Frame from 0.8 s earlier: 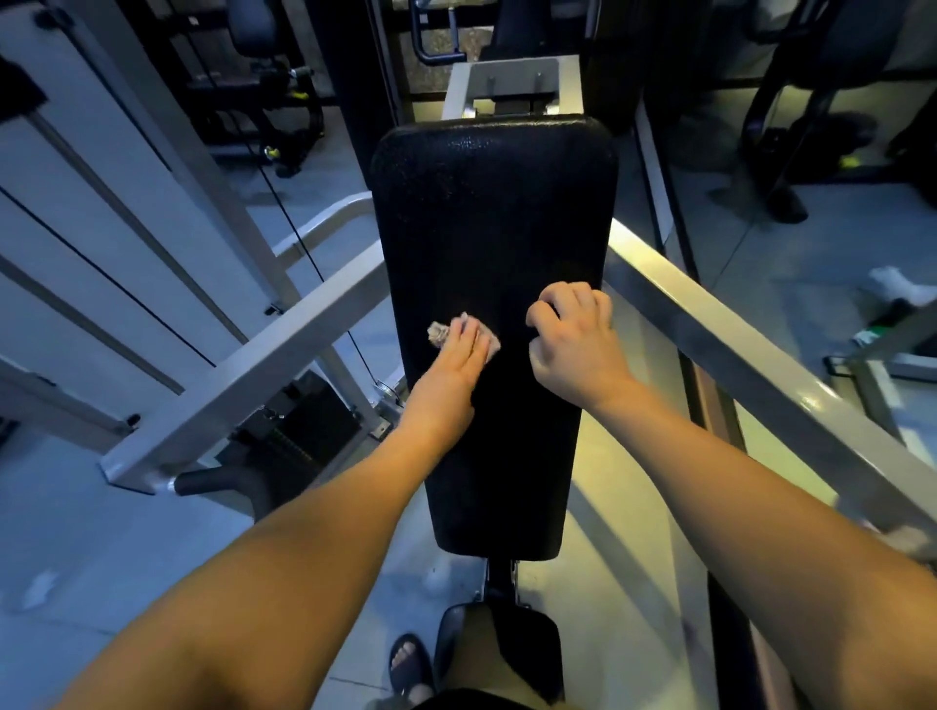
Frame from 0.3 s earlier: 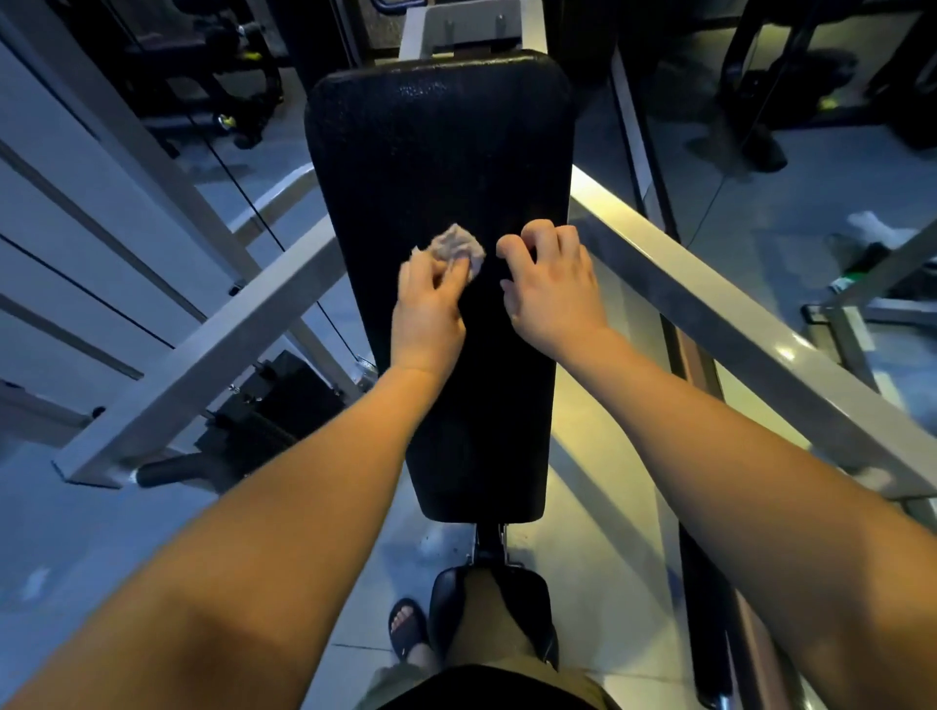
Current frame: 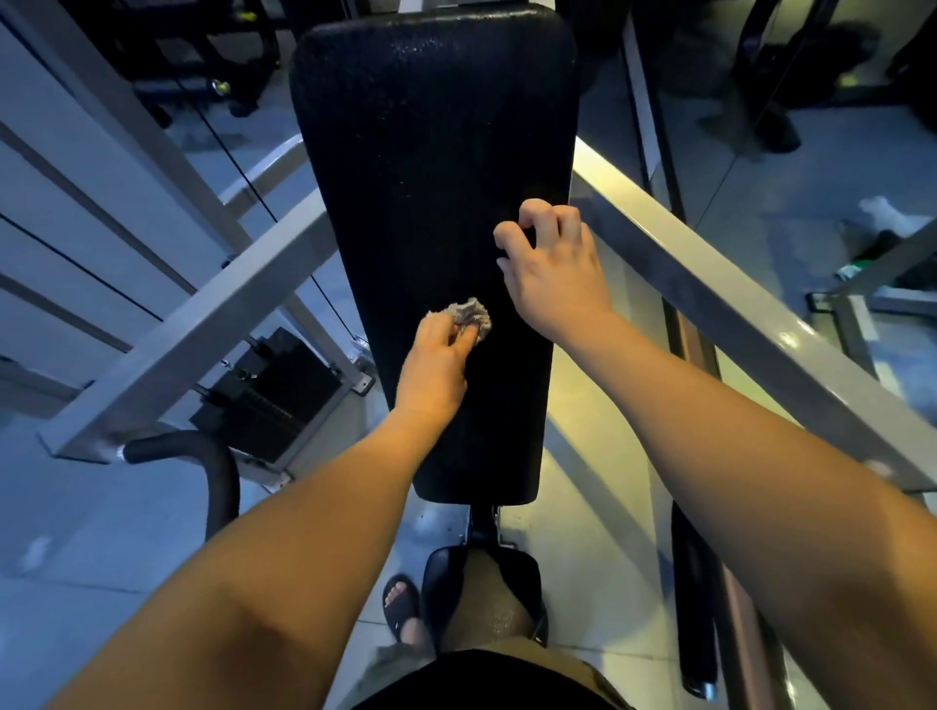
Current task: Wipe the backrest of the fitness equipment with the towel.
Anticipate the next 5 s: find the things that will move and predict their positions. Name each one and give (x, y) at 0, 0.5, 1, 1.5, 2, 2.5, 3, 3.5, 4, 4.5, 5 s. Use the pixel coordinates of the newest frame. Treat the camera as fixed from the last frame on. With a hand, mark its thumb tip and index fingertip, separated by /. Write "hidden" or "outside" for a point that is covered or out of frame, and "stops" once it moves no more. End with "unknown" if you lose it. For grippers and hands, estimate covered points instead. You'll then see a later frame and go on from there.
small beige towel: (468, 318) (435, 248) (459, 276) (456, 348) (493, 185) (470, 58) (482, 231) (515, 130) (555, 5) (569, 259) (579, 159)
left hand: (462, 353)/(467, 321) (406, 239)/(410, 234) (444, 299)/(451, 273) (437, 333)/(433, 339) (416, 158)/(459, 180) (375, 187)/(356, 60) (390, 194)/(356, 60) (414, 197)/(360, 60) (431, 189)/(368, 66) (495, 190)/(367, 74) (496, 187)/(365, 75)
right hand: (510, 257)/(510, 233) (519, 270)/(515, 263) (520, 289)/(518, 277) (507, 297)/(504, 295) (506, 180)/(497, 121) (465, 120)/(454, 43) (515, 231)/(480, 187) (419, 19)/(414, 23) (570, 9)/(547, 4) (568, 274)/(549, 269) (583, 174)/(561, 165)

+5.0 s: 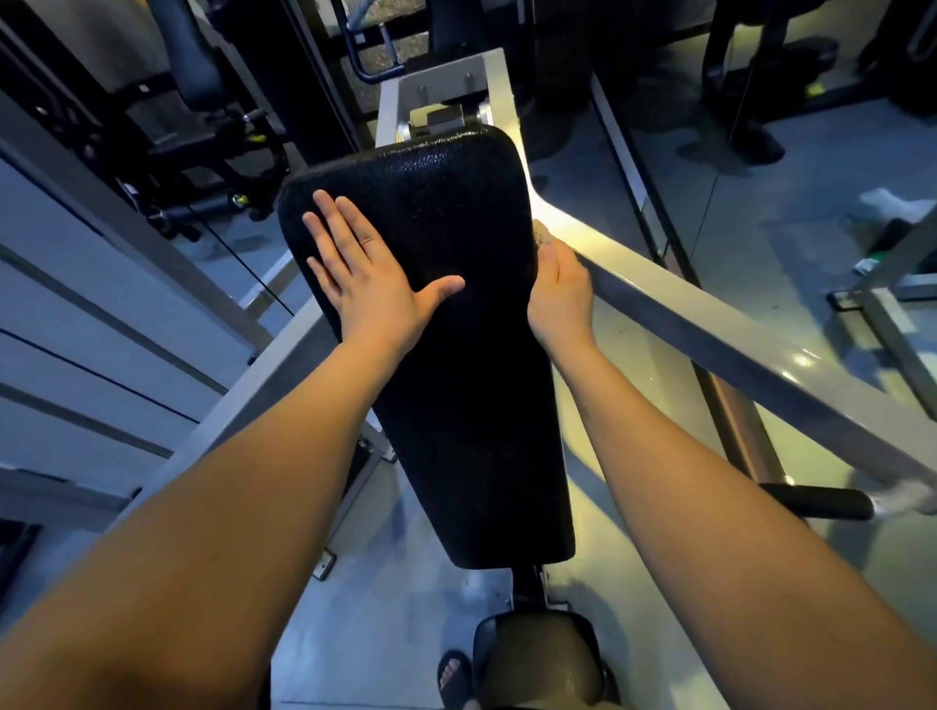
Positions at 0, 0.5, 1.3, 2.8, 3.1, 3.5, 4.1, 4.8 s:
small beige towel: (540, 234) (536, 205) (554, 340) (426, 290) (420, 366) (455, 448) (489, 390) (472, 474)
left hand: (466, 274)/(337, 205) (464, 276)/(337, 206) (464, 276)/(338, 209) (397, 456)/(375, 414) (407, 487)/(386, 449) (396, 534)/(397, 515) (410, 489)/(420, 465) (385, 517)/(399, 496)
right hand: (545, 248)/(526, 241) (541, 217)/(515, 220) (558, 353)/(533, 355) (442, 323)/(422, 305) (442, 379)/(429, 378) (487, 463)/(465, 454) (506, 427)/(488, 400) (479, 485)/(471, 476)

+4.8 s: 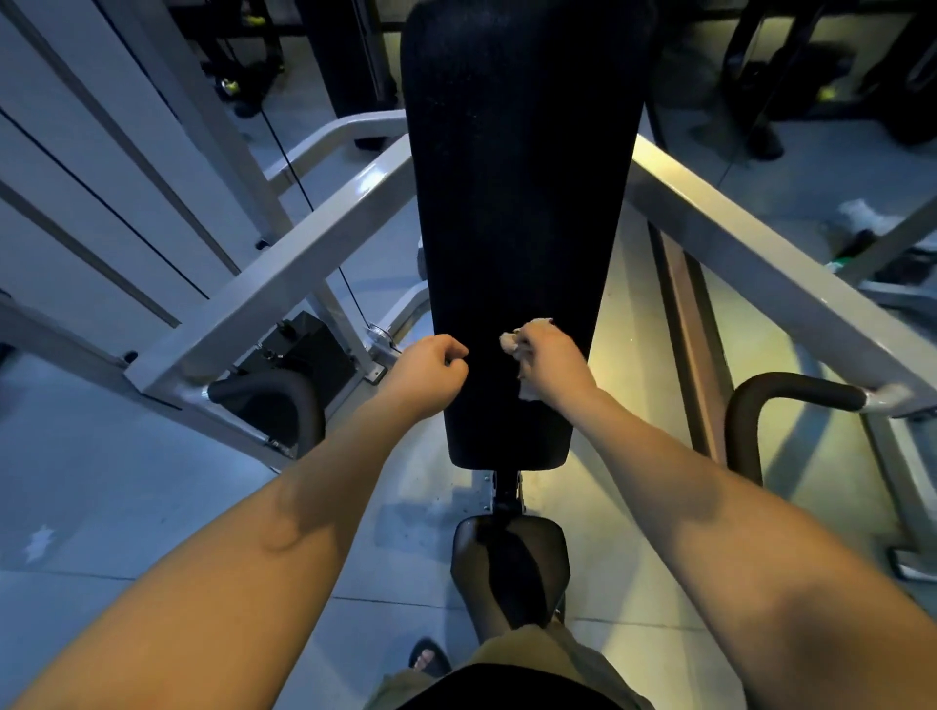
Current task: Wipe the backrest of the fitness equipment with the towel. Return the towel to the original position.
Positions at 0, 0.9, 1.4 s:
small beige towel: (521, 347) (362, 405) (261, 387)
left hand: (455, 359)/(464, 348) (311, 354)/(326, 383) (207, 392)/(211, 394)
right hand: (527, 357)/(520, 349) (408, 345)/(411, 388) (289, 353)/(307, 335)

